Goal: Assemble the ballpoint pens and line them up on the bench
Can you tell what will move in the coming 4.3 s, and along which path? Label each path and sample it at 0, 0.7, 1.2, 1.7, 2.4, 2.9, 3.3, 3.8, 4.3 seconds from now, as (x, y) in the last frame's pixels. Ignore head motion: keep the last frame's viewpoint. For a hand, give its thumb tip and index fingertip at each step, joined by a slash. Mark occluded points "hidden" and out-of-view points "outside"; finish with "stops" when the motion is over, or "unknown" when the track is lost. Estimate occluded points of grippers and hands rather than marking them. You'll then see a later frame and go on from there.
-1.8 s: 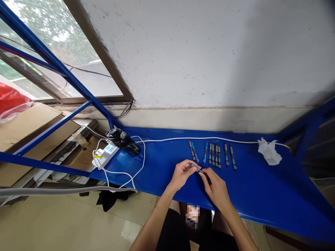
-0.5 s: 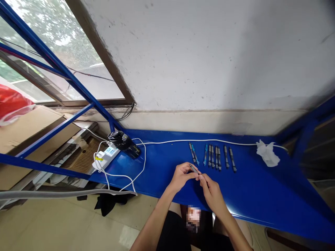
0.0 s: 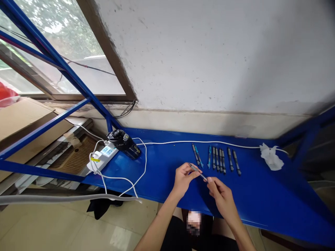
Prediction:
grey ballpoint pen: (202, 176) (239, 189) (273, 197) (276, 189) (251, 170) (250, 168) stops
grey ballpoint pen: (196, 154) (196, 154) (196, 155) (193, 155) (192, 155) (193, 154) (195, 157) (224, 175) (248, 180)
left hand: (200, 172)/(197, 171) (199, 170)/(200, 162) (201, 171)/(203, 164) (199, 170)/(197, 160) (194, 167)/(193, 160) (193, 167)/(194, 160) (195, 168)/(196, 162) (219, 199)/(221, 184) (202, 203)/(208, 206)
right hand: (208, 180)/(206, 184) (253, 176)/(249, 184) (289, 198)/(284, 202) (292, 186)/(270, 180) (238, 181)/(243, 165) (240, 182)/(238, 166) (238, 180)/(239, 163) (226, 183)/(219, 174) (243, 188)/(234, 181)

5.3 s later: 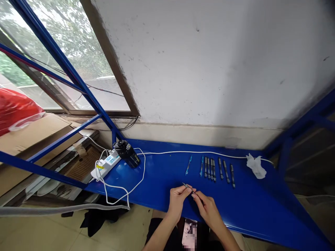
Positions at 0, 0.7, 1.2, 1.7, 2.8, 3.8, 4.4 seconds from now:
grey ballpoint pen: (192, 191) (192, 188) (192, 186) (191, 187) (190, 184) (191, 184) (193, 187)
left hand: (191, 187)/(193, 188) (189, 185)/(191, 184) (190, 185)/(191, 184) (190, 185)/(191, 185) (178, 178)/(180, 179) (181, 180)/(183, 180) (191, 185)/(193, 185)
right hand: (194, 196)/(191, 199) (195, 194)/(194, 192) (196, 193)/(193, 189) (196, 193)/(193, 191) (201, 191)/(197, 185) (199, 191)/(197, 185) (197, 192)/(196, 190)

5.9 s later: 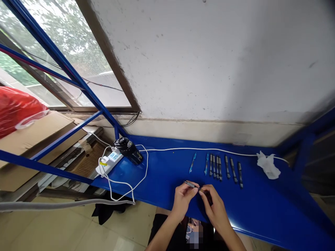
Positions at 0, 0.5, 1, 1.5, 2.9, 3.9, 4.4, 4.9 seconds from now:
grey ballpoint pen: (197, 188) (195, 187) (195, 188) (195, 187) (269, 207) (253, 203) (248, 176) (234, 171)
blue ballpoint pen: (193, 162) (193, 162) (193, 162) (193, 162) (194, 163) (188, 169) (195, 191) (192, 190)
left hand: (197, 188)/(199, 186) (196, 188)/(197, 186) (195, 188)/(197, 185) (194, 186)/(197, 186) (195, 180)/(197, 170) (180, 177)/(181, 173) (183, 196)/(188, 195) (181, 195)/(186, 195)
right hand: (202, 193)/(200, 190) (201, 194)/(198, 190) (202, 194)/(198, 195) (200, 195)/(198, 194) (241, 214)/(240, 195) (240, 222)/(235, 205) (246, 187)/(244, 176) (233, 182)/(231, 170)

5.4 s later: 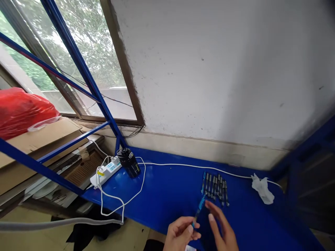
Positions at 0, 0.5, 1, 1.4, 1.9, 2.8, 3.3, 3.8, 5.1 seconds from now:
blue ballpoint pen: (198, 211) (231, 214) (197, 210) (194, 211) (194, 211) (192, 204) stops
left hand: (192, 226)/(195, 222) (196, 223)/(199, 217) (189, 201)/(195, 194) (188, 201)/(192, 201) (188, 201)/(190, 205) (184, 195)/(186, 198) (188, 198)/(189, 194) (188, 198)/(188, 195) (188, 197)/(187, 199)
right hand: (210, 216)/(208, 203) (228, 218)/(220, 219) (197, 215)/(197, 225) (195, 215)/(195, 227) (194, 218)/(194, 222) (199, 211)/(198, 211) (199, 210)/(198, 206) (198, 213)/(197, 215) (199, 213)/(198, 209)

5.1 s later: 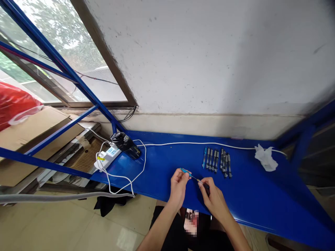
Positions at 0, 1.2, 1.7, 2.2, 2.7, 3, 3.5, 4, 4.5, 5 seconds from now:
blue ballpoint pen: (194, 178) (193, 173) (195, 176) (200, 179) (200, 180) (200, 181) (200, 181) (199, 181) (198, 181) (196, 178)
left hand: (189, 173)/(188, 174) (179, 169)/(179, 168) (182, 170)/(182, 169) (196, 178)/(197, 176) (196, 179)/(198, 177) (197, 179)/(199, 178) (197, 179)/(199, 178) (198, 181)/(197, 178) (193, 177)/(193, 175) (190, 174)/(190, 173)
right hand: (201, 185)/(200, 182) (205, 181)/(202, 176) (204, 182)/(204, 176) (203, 184)/(201, 181) stops

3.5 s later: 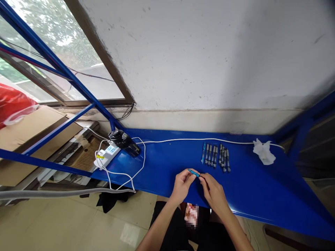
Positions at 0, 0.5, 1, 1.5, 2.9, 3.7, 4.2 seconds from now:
blue ballpoint pen: (199, 176) (198, 176) (196, 176) (195, 173) (242, 188) (262, 178) (235, 161)
left hand: (196, 174)/(198, 173) (197, 176)/(196, 173) (192, 172)/(192, 171) (189, 169)/(188, 168) (186, 189)/(188, 180) (181, 188)/(183, 183) (218, 180)/(218, 160)
right hand: (201, 180)/(199, 178) (200, 180)/(198, 178) (200, 180)/(199, 176) (201, 180)/(200, 176) (264, 186)/(253, 189) (288, 183)/(269, 178) (229, 171)/(232, 160)

